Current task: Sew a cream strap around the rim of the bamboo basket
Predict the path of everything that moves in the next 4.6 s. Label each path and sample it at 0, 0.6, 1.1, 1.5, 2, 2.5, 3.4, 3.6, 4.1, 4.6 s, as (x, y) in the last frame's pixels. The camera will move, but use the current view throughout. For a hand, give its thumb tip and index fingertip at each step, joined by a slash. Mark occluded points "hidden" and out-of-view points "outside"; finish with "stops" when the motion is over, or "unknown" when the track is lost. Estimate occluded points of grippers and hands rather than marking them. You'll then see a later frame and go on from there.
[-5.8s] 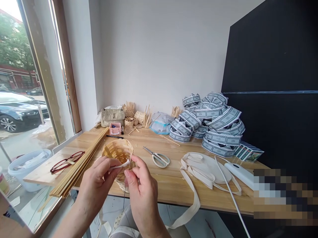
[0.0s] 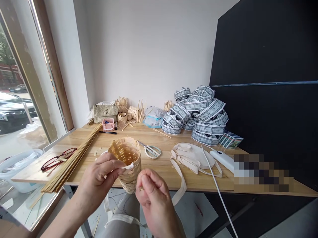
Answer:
woven bamboo basket: (127, 164) (124, 170) (125, 170) (126, 170) (125, 170) stops
cream fabric strap: (128, 167) (128, 160) (129, 157) (131, 159) (127, 161) (129, 165) (128, 167) stops
sewing needle with thread: (141, 173) (161, 160) (161, 185) (147, 150) (133, 157) (134, 161) (134, 164) stops
left hand: (120, 166)/(128, 168) (122, 159)/(126, 162) (124, 154)/(124, 160) (126, 155)/(125, 162) (127, 160)/(128, 160) (126, 158)/(124, 167) (124, 164)/(130, 166) (124, 165)/(128, 172) (124, 168)/(130, 167) (125, 168)/(127, 173)
right hand: (141, 173)/(138, 190) (166, 167)/(157, 159) (162, 180)/(164, 192) (151, 156)/(145, 160) (132, 159)/(131, 167) (133, 162)/(134, 170) (133, 165)/(132, 171) (133, 165)/(132, 171) (134, 168)/(133, 176) (135, 169)/(130, 167)

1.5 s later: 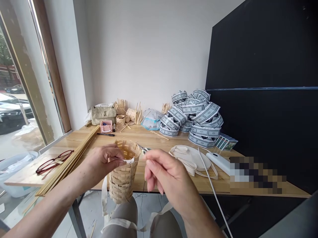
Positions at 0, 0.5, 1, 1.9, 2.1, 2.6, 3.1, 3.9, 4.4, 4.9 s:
woven bamboo basket: (123, 172) (122, 173) (122, 174) (122, 174) (122, 174) (122, 175) (122, 174) (122, 167) (121, 166) (116, 151)
cream fabric strap: (129, 161) (124, 163) (126, 167) (125, 169) (125, 169) (125, 171) (126, 171) (123, 162) (122, 161) (125, 165)
sewing needle with thread: (144, 153) (131, 159) (131, 163) (131, 166) (131, 166) (131, 168) (129, 168) (127, 169) (125, 166) (128, 170)
left hand: (123, 157)/(122, 164) (124, 163)/(125, 162) (123, 160)/(122, 169) (121, 167)/(127, 168) (122, 167)/(125, 174) (121, 170)/(128, 170) (122, 171)/(124, 175) (120, 164)/(121, 167) (120, 165)/(120, 168) (115, 168)/(123, 167)
right hand: (148, 158)/(142, 163) (130, 161)/(129, 170) (130, 164)/(131, 173) (131, 167)/(129, 173) (130, 167)/(129, 174) (131, 170)/(130, 178) (132, 171)/(127, 169) (134, 175)/(125, 167) (134, 179)/(123, 164) (136, 178)/(125, 172)

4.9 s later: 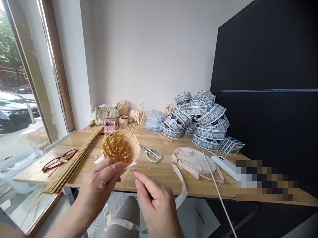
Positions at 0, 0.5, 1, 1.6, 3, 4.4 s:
woven bamboo basket: (121, 151) (128, 157) (129, 159) (131, 157) (126, 149) (118, 140)
cream fabric strap: (130, 165) (136, 174) (138, 175) (136, 174) (128, 152) (122, 147)
sewing needle with thread: (133, 170) (137, 177) (139, 178) (140, 174) (115, 174) hidden
left hand: (120, 168)/(128, 167) (129, 178)/(133, 174) (129, 178)/(134, 174) (134, 179)/(138, 174) (122, 154)/(125, 157) (114, 145)/(118, 148)
right hand: (141, 179)/(130, 173) (141, 179)/(133, 183) (140, 178)/(136, 185) (144, 178)/(133, 172) (113, 179)/(108, 187) unknown

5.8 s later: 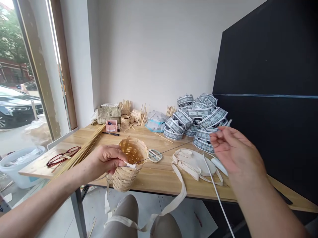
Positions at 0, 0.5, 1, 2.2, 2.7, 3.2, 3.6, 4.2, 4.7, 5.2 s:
woven bamboo basket: (129, 163) (117, 155) (118, 147) (119, 161) (120, 163) (128, 157) (126, 161) (127, 161) (127, 162) (124, 176)
cream fabric strap: (131, 165) (118, 155) (117, 151) (121, 162) (122, 162) (124, 179) (122, 185) (124, 184) (125, 184) (130, 183)
sewing needle with thread: (224, 127) (223, 144) (223, 160) (260, 124) (229, 139) (188, 158) (132, 179) (132, 179) (131, 180) (135, 176)
left hand: (130, 162)/(126, 166) (114, 151)/(114, 156) (114, 147)/(115, 152) (118, 157)/(118, 163) (119, 158)/(118, 164) (113, 183)/(125, 178) (113, 184)/(122, 183) (114, 184)/(123, 184) (115, 185)/(124, 184) (125, 176)/(128, 183)

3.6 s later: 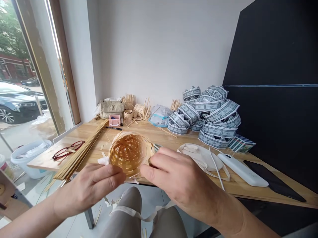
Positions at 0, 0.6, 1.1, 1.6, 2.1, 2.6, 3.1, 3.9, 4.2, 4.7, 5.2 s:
woven bamboo basket: (130, 155) (131, 156) (132, 156) (129, 170) (126, 171) (126, 171) (128, 173) (125, 169) (123, 158) (123, 156) (125, 155)
cream fabric strap: (127, 180) (129, 179) (130, 179) (135, 178) (131, 170) (128, 175) (129, 182) (130, 173) (130, 163) (129, 160) (128, 161)
sewing needle with thread: (137, 174) (137, 174) (136, 175) (139, 170) (135, 165) (132, 169) (131, 173) (132, 168) (132, 158) stops
left hand: (118, 179)/(127, 177) (118, 179)/(128, 178) (119, 180)/(129, 178) (130, 171)/(133, 178) (129, 165)/(132, 174) (127, 168)/(128, 179) (122, 171)/(128, 184) (124, 166)/(129, 175) (123, 157)/(129, 166) (128, 154)/(130, 164) (127, 157)/(128, 164)
right hand: (149, 167)/(150, 181) (147, 167)/(149, 180) (146, 167)/(150, 183) (144, 168)/(144, 177) (140, 164)/(134, 169) (136, 166)/(135, 173) (137, 166)/(136, 178) (130, 164)/(136, 174) (129, 165)/(135, 165) (131, 159)/(134, 163) (132, 161)/(118, 148)

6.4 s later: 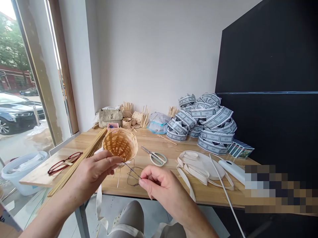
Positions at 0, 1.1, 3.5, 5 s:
woven bamboo basket: (120, 147) (127, 159) (121, 155) (124, 158)
cream fabric strap: (121, 164) (129, 172) (116, 154) (114, 154)
sewing needle with thread: (133, 171) (122, 179) (163, 201) (125, 186)
left hand: (113, 164)/(127, 162) (123, 169)/(130, 172) (110, 160)/(115, 155) (111, 160)/(112, 154)
right hand: (139, 181)/(142, 188) (123, 189)/(122, 202) (162, 205)/(159, 205) (125, 187)/(123, 183)

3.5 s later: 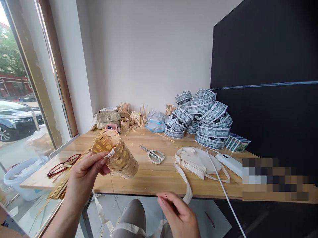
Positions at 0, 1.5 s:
sewing needle with thread: (158, 196) (121, 184)
right hand: (158, 200)/(155, 200) (120, 185)/(120, 182)

